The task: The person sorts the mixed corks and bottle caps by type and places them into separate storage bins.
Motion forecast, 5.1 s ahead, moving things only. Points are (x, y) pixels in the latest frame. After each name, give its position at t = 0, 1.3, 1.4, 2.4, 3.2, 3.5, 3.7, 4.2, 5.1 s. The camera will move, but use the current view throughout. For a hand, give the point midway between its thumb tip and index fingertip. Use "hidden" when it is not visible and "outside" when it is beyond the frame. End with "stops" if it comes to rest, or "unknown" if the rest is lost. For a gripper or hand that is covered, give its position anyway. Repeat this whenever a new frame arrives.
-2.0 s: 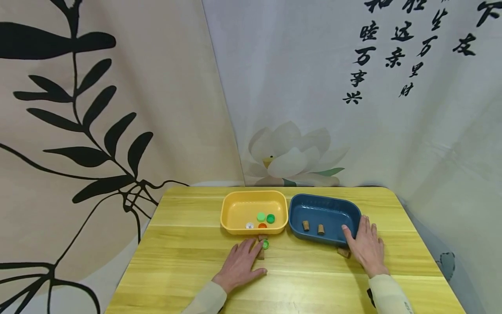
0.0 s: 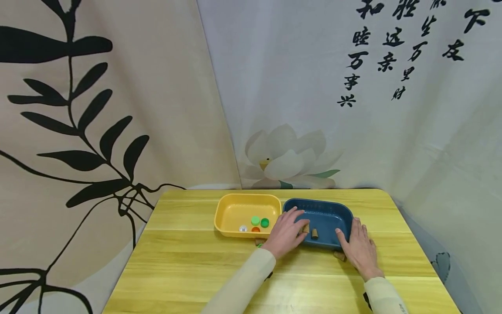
brown cork: (260, 241) hidden hidden hidden hidden (242, 252) (242, 252) (240, 255) (273, 247)
left hand: (303, 228) (291, 241) (288, 243) (267, 254) (249, 255) (242, 253) (241, 253) (238, 255) (269, 247)

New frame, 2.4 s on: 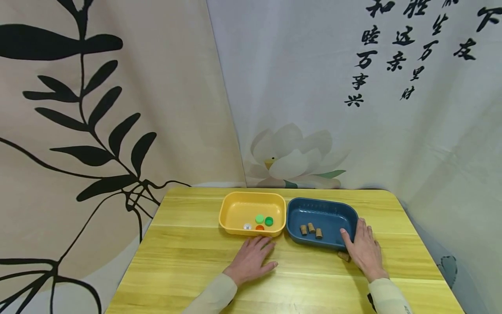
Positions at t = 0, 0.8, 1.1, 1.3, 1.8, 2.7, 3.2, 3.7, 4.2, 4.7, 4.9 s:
brown cork: hidden hidden (246, 250) (247, 250) (245, 253) (277, 246) (297, 226) (299, 218) (294, 220) stops
left hand: (271, 252) (253, 253) (246, 251) (245, 251) (242, 253) (274, 245) (292, 226) (295, 218) (290, 216) (277, 228) (273, 232)

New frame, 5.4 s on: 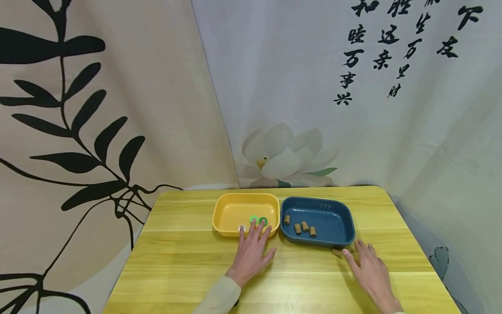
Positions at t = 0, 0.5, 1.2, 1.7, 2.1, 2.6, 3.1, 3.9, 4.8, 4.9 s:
brown cork: (337, 252) (337, 252) (329, 260) (328, 261) (331, 263) (335, 262) (334, 241) (323, 222) (320, 228) (320, 228)
left hand: (268, 237) (280, 241) (285, 242) (285, 242) (286, 235) (286, 222) (286, 223) unknown
right hand: (346, 246) (334, 256) (323, 261) (321, 260) (326, 261) (329, 260) (327, 241) (318, 222) (314, 225) (314, 227)

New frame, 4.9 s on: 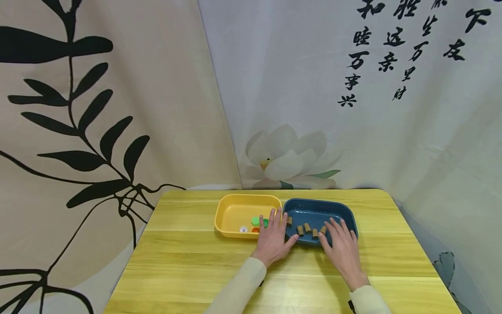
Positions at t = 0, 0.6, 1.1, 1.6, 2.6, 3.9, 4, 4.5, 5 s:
green bottle cap: hidden (262, 249) (262, 249) (262, 249) hidden (268, 269) (268, 271) (266, 261) (266, 237)
left hand: (286, 224) (240, 216) (223, 216) (219, 219) stops
right hand: (317, 229) (310, 238) (293, 243) (263, 257) (251, 259) (261, 269) (262, 270) (260, 261) (259, 237)

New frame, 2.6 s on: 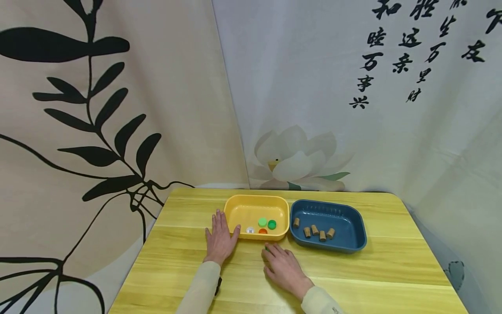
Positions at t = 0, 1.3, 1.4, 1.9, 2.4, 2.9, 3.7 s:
green bottle cap: hidden (274, 269) (274, 271) (273, 261) (273, 237) (271, 219) (270, 212)
right hand: (258, 258) (268, 269) (268, 270) (266, 260) (266, 236) (265, 219) (264, 212)

